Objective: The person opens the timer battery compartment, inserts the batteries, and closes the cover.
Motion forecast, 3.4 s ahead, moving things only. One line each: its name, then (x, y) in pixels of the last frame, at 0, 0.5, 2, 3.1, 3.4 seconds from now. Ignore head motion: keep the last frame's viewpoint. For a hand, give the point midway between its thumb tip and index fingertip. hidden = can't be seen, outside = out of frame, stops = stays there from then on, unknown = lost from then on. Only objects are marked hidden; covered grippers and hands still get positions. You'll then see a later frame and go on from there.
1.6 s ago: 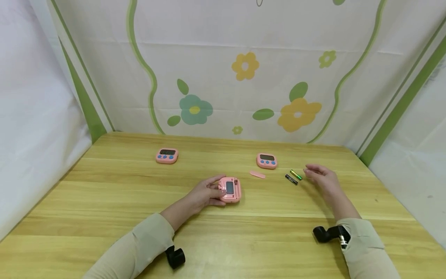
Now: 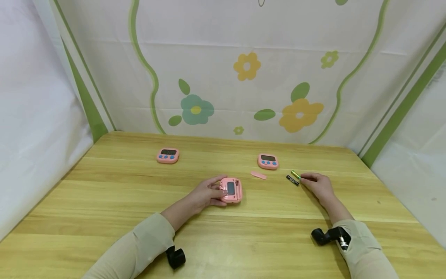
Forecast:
green and gold battery: (296, 176) (297, 175) (298, 172) (285, 161) (276, 161)
right hand: (303, 178) (302, 178) (304, 175) (291, 163) (281, 164)

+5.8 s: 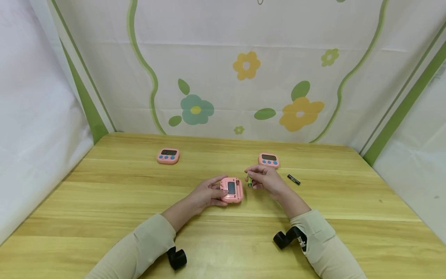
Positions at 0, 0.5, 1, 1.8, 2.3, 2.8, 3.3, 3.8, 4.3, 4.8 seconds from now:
green and gold battery: (249, 180) (250, 179) (248, 180) (243, 183) (240, 186) stops
right hand: (248, 173) (248, 172) (245, 176) (240, 181) (237, 184) stops

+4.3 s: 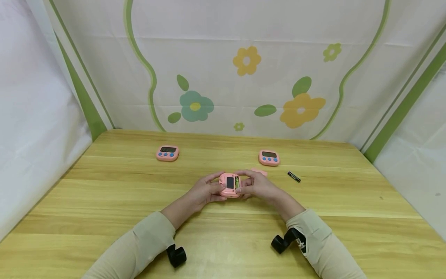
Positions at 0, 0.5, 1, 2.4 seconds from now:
right hand: (235, 183) (235, 183) (235, 182) (264, 170)

